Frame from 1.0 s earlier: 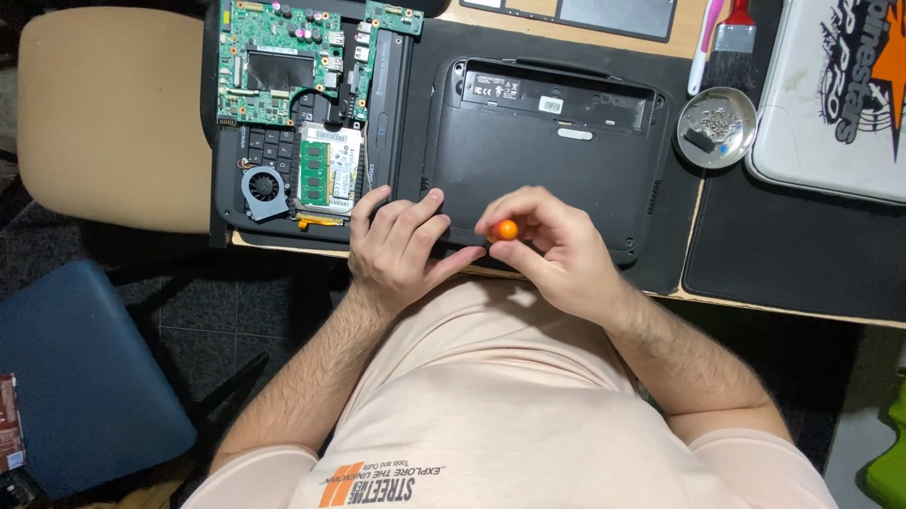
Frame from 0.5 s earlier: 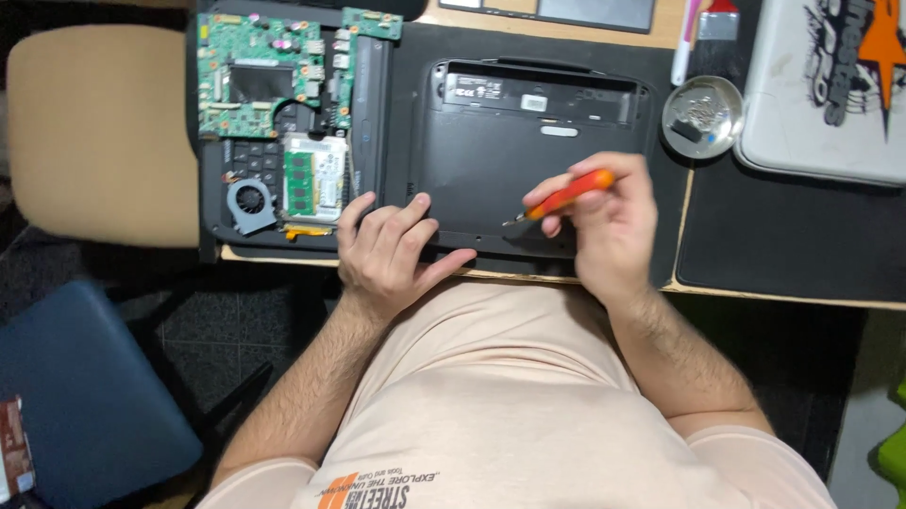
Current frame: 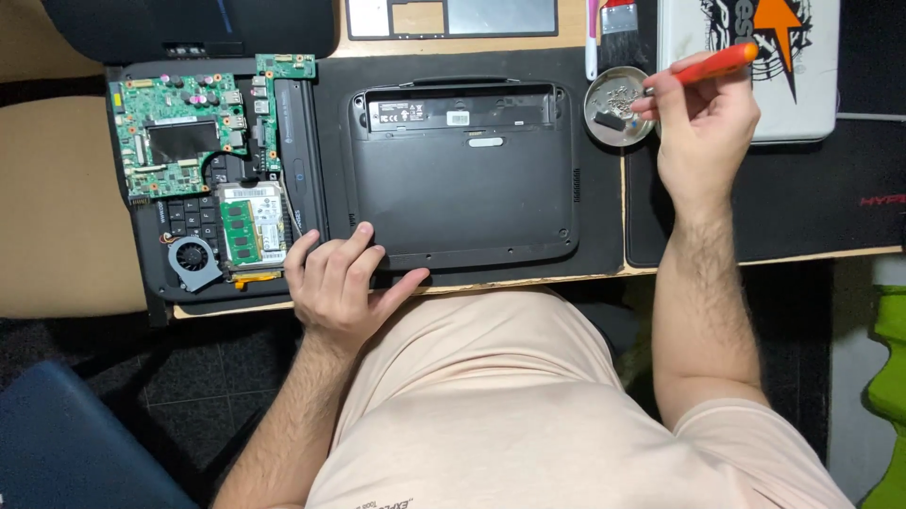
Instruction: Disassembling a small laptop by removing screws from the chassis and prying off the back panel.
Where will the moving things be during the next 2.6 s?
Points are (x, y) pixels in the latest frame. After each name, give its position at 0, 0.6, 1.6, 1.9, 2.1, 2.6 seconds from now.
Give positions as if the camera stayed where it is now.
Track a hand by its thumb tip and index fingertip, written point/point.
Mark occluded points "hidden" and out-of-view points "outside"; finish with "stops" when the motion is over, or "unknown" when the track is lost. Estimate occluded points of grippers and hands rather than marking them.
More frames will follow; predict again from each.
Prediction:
small black laptop with star sticker: (462, 175) (462, 175) (504, 190) (501, 197) (395, 187) (429, 208)
orange-red screwdriver: (697, 71) (706, 141) (692, 177) (631, 242) (530, 258) (589, 212)
left hand: (427, 263)/(378, 252) (423, 244)/(384, 213) (456, 256)/(418, 180) (447, 281)/(444, 167) (271, 325)/(383, 171) (317, 270)/(335, 194)
right hand: (661, 73)/(674, 68) (691, 153)/(665, 154) (657, 191)/(666, 196) (561, 270)/(591, 262) (488, 276)/(517, 280) (537, 229)/(551, 170)

